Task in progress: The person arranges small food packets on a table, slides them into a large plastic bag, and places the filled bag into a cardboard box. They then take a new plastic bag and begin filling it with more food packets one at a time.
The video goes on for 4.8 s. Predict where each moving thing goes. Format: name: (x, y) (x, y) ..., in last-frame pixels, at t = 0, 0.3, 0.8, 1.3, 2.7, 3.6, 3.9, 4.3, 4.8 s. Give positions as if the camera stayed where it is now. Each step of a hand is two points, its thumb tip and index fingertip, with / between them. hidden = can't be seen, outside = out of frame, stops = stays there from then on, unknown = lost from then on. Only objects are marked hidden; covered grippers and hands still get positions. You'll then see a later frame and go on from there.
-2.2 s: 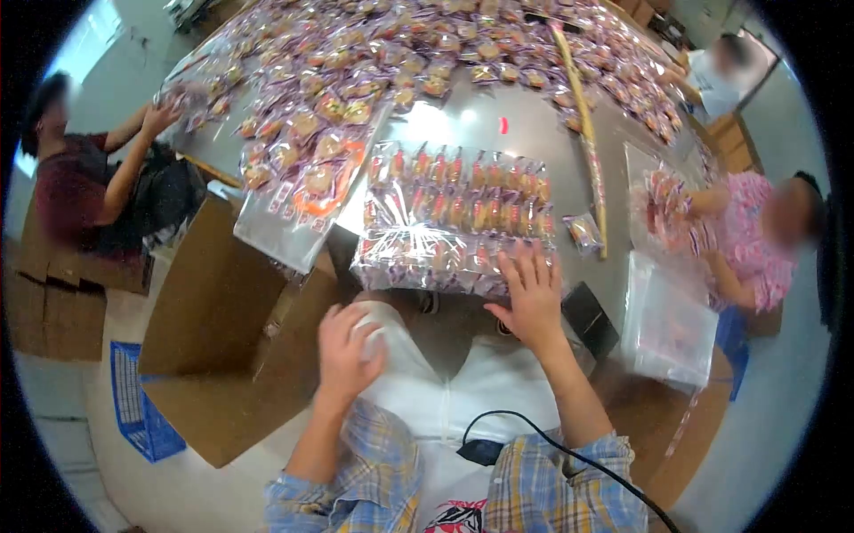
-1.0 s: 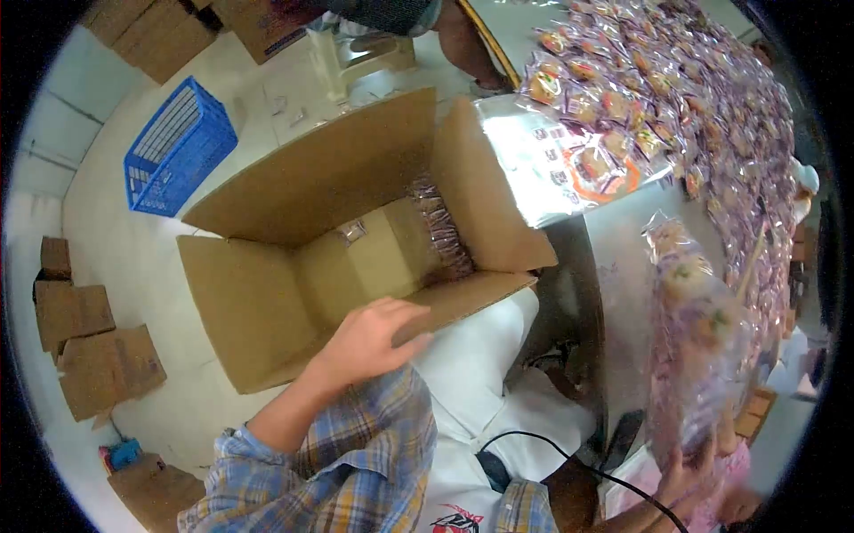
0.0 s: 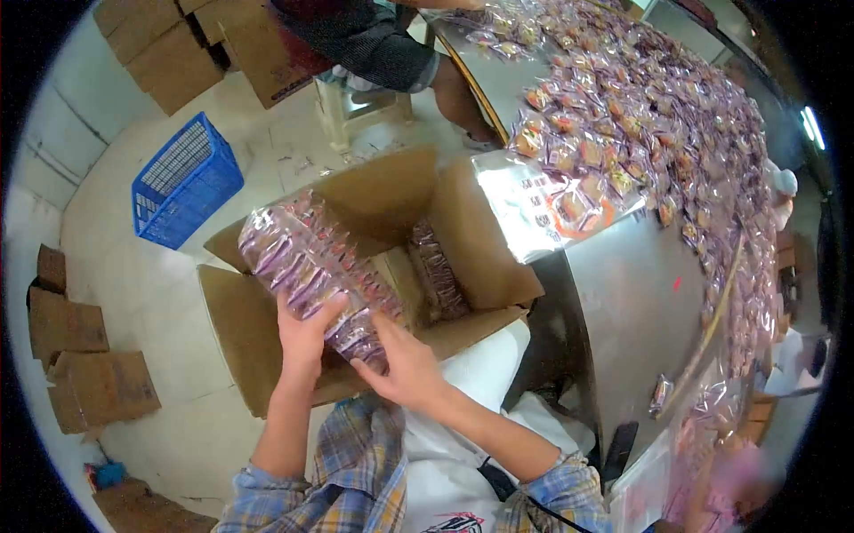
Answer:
large clear bag filled with food packets: (320, 277) (370, 284) (407, 272) (422, 262) (426, 247) stops
small purple-edged cake packet: (369, 258) (369, 258) (369, 258) (369, 258) (396, 333) (496, 223) (617, 270) (680, 299) (680, 299)
left hand: (339, 295)/(309, 273) (365, 274)/(356, 266) (400, 276)/(381, 268) (411, 274)/(393, 279) (401, 336)/(399, 339) (482, 222)/(468, 204) (660, 180)/(651, 175) (499, 389)/(516, 348) (535, 356)/(533, 314)
right hand: (355, 360)/(375, 311) (442, 323)/(440, 281) (570, 303)/(603, 264) (573, 306)/(603, 264) (584, 325)/(620, 287) (571, 303)/(605, 269) (572, 303)/(606, 273) (598, 295)/(604, 292) (618, 371)/(618, 351)

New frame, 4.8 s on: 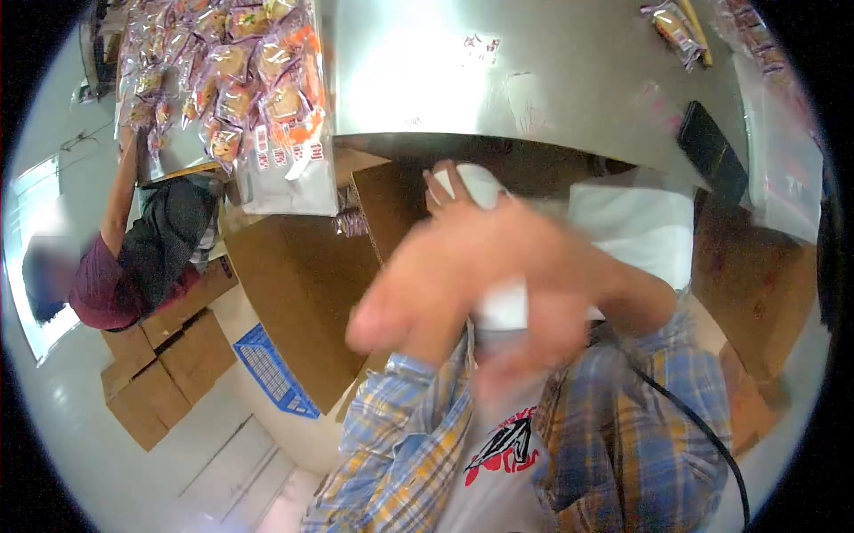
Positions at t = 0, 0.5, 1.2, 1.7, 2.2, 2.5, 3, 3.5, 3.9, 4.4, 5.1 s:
large clear plastic bag with orange logo: (287, 127) (287, 127) (287, 127) (287, 127) (287, 127) (287, 127) (287, 127) (287, 127) (292, 110) (248, 97) (279, 89)
left hand: (494, 185)/(438, 163) (506, 187)/(460, 159) (501, 182)/(458, 155) (496, 181)/(451, 156) (501, 179)/(460, 158) (500, 180)/(459, 156) (498, 183)/(455, 160) (484, 186)/(440, 167) (473, 187)/(438, 172) (473, 185)/(441, 168) (402, 256)/(380, 248)
right hand: (428, 319)/(391, 293) (441, 377)/(412, 359) (460, 365)/(434, 350) (472, 353)/(447, 336) (471, 338)/(445, 320) (474, 331)/(448, 314) (525, 268)/(505, 236) (319, 162)/(291, 158) (310, 103)/(312, 96) (236, 29)/(246, 24) (292, 27)/(301, 19)

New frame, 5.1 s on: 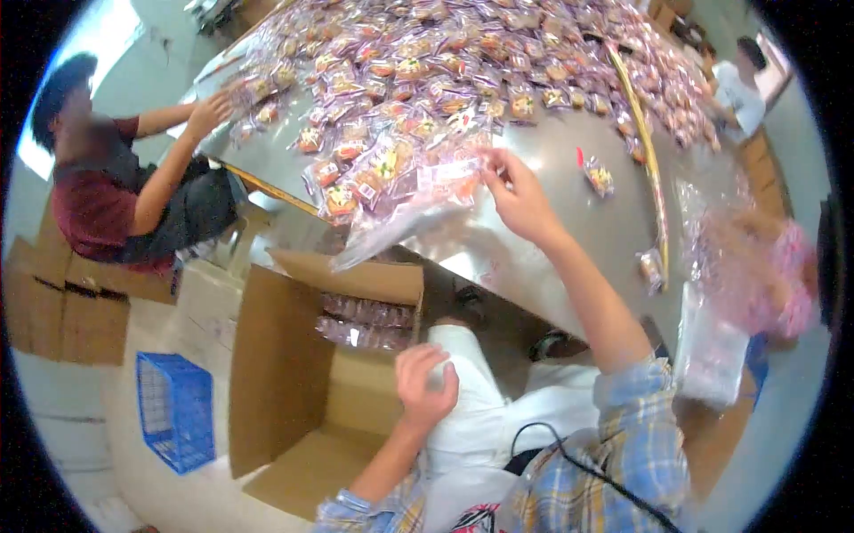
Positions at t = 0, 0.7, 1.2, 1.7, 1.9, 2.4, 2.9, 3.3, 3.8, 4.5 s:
large clear plastic bag with orange logo: (420, 200) (605, 196) (596, 246) (599, 263) (578, 272) (585, 279) (630, 263) (661, 316) (605, 328) (601, 312)
left hand: (447, 362)/(441, 350) (409, 289)/(414, 248) (531, 400)/(542, 385) (523, 398)/(515, 392) (534, 381)/(523, 377) (552, 344)/(539, 340) (565, 354)/(559, 350) (546, 303)/(562, 299) (534, 342)/(517, 315) (547, 363)/(565, 351)
right hand: (478, 178)/(481, 175) (650, 198)/(656, 192) (598, 321)/(599, 309) (593, 328)/(596, 326) (590, 335)/(596, 334) (586, 340)/(588, 326) (622, 326)/(629, 319) (651, 374)/(652, 375) (684, 380)/(697, 365) (608, 316)/(609, 290)

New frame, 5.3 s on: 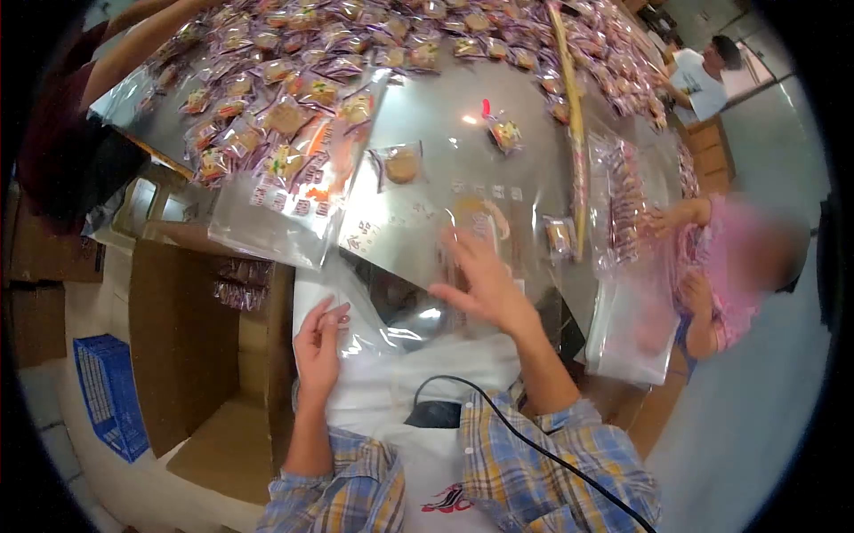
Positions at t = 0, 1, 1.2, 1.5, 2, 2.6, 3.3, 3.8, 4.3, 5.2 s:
large clear plastic bag with orange logo: (447, 260) (455, 220) (462, 221) (468, 228) (465, 243) (460, 221) (464, 239) (459, 241) (454, 232) (457, 222)
left hand: (332, 315)/(333, 298) (403, 316)/(401, 310) (408, 311)/(408, 312) (410, 310)/(411, 315) (410, 326)/(407, 322) (470, 294)/(475, 252) (485, 278)/(478, 243) (502, 271)/(467, 198) (473, 258)/(462, 206) (467, 235)/(451, 168)
right hand: (436, 287)/(444, 235) (421, 302)/(411, 257) (432, 291)/(429, 276) (448, 293)/(449, 277) (480, 266)/(489, 242) (495, 256)/(497, 247) (564, 254)/(575, 244) (483, 334)/(476, 317) (476, 300)/(486, 277) (472, 220)/(521, 181)

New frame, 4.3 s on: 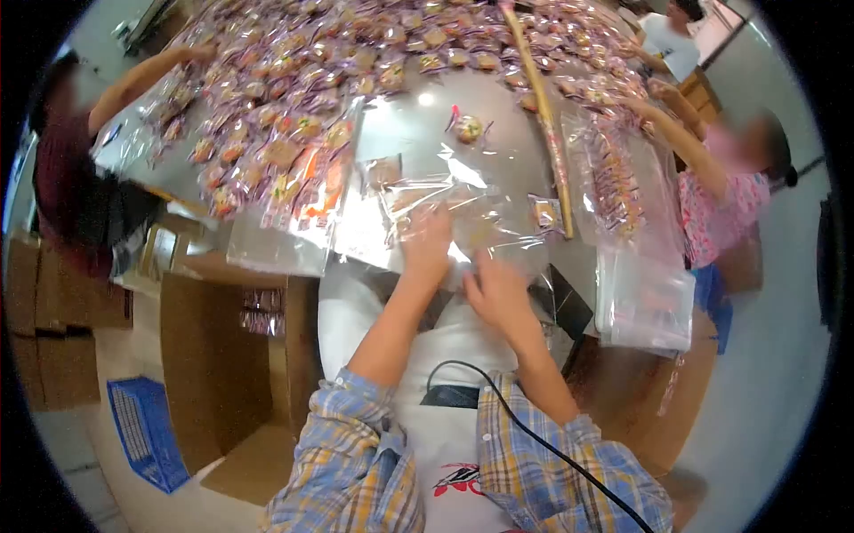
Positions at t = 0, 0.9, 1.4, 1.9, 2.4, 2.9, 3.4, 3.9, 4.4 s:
large clear plastic bag with orange logo: (440, 227) (442, 220) (452, 198) (453, 174) (452, 195) (444, 237) (446, 219) stops
small purple-edged cake packet: (544, 213) (544, 213) (544, 213) (544, 213) (544, 213) (544, 213) (545, 215) (541, 190) hidden
left hand: (460, 246)/(441, 202) (451, 227)/(425, 170) (448, 177)/(428, 144) (458, 156)/(431, 122) (432, 167)/(368, 128) (457, 323)/(450, 282) (363, 233)/(374, 224) (343, 170)/(336, 150) (390, 183)/(389, 142)
right hand: (465, 281)/(472, 260) (455, 213)/(491, 169) (485, 179)/(507, 149) (477, 170)/(502, 144) (514, 177)/(582, 148) (454, 301)/(467, 253) (560, 238)/(549, 205) (546, 220)/(530, 191) (501, 130)/(509, 102)

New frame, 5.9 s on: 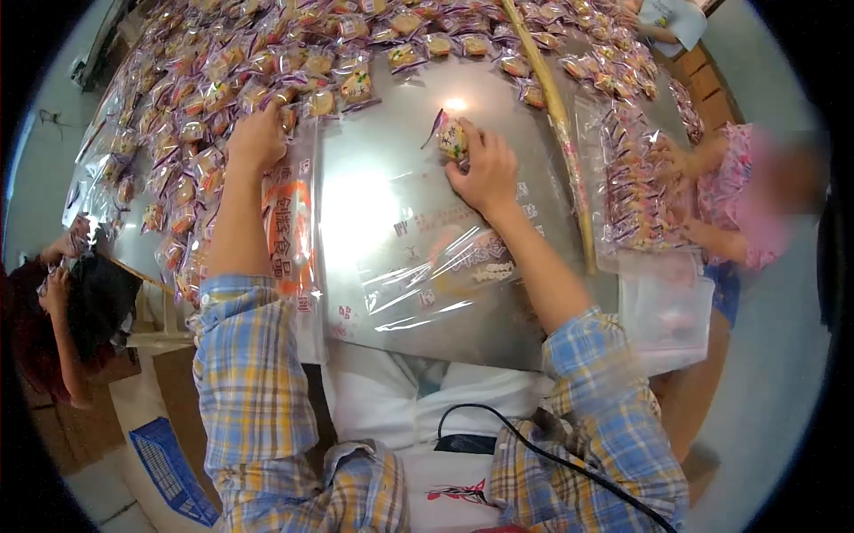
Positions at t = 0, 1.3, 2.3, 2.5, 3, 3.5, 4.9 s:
small purple-edged cake packet: (451, 137) (513, 157) (512, 375) (497, 374) (528, 355) (511, 366) (547, 377)
small purple-edged cake packet: (280, 123) (477, 392) (441, 422) (439, 425) (439, 426) (427, 440) (479, 406)
left hand: (273, 131)/(275, 107) (456, 420)/(484, 406) (440, 442)/(444, 403) (438, 445)/(448, 404) (446, 440)/(441, 406) (426, 461)/(426, 436) (474, 405)/(462, 363)
right hand: (453, 161)/(462, 118) (484, 181)/(517, 131) (513, 399)/(516, 360) (502, 400)/(498, 359) (512, 378)/(524, 341) (510, 389)/(512, 349) (570, 352)/(549, 326)

